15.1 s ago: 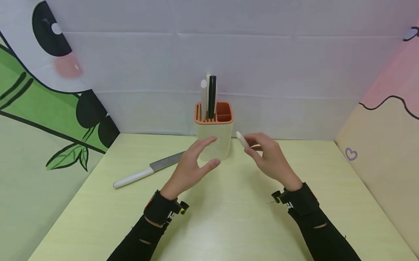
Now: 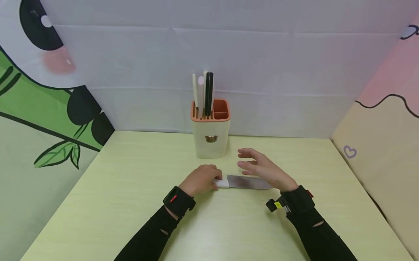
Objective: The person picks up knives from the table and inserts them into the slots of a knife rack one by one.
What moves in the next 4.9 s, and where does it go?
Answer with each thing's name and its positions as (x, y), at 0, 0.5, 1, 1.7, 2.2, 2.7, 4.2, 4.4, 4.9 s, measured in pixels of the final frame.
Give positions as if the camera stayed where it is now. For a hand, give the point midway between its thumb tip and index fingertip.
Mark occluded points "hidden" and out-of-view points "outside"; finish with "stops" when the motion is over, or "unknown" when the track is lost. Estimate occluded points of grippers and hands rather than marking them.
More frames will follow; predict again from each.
large white-handled kitchen knife: (232, 182) (232, 182) (233, 183) (233, 183) (233, 182) (233, 182) (237, 153) (233, 149) (224, 155)
left hand: (213, 185) (212, 183) (202, 153) (177, 131) (174, 130) (173, 130) (194, 132) (201, 133) (200, 137)
right hand: (232, 158) (231, 158) (218, 166) (199, 180) (200, 184) (202, 182) (215, 143) (216, 138) (217, 138)

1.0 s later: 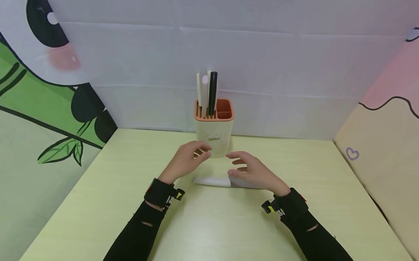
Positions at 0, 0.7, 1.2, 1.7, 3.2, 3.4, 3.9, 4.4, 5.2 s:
large white-handled kitchen knife: (234, 182) (234, 182) (235, 182) (235, 182) (240, 152) (237, 149) (228, 155) (226, 155) (231, 146)
left hand: (205, 153) (180, 130) (177, 129) (176, 129) (197, 131) (204, 132) (204, 136) (209, 128) (230, 114)
right hand: (221, 165) (202, 179) (202, 183) (204, 181) (218, 142) (220, 137) (221, 137) (220, 138) (224, 129)

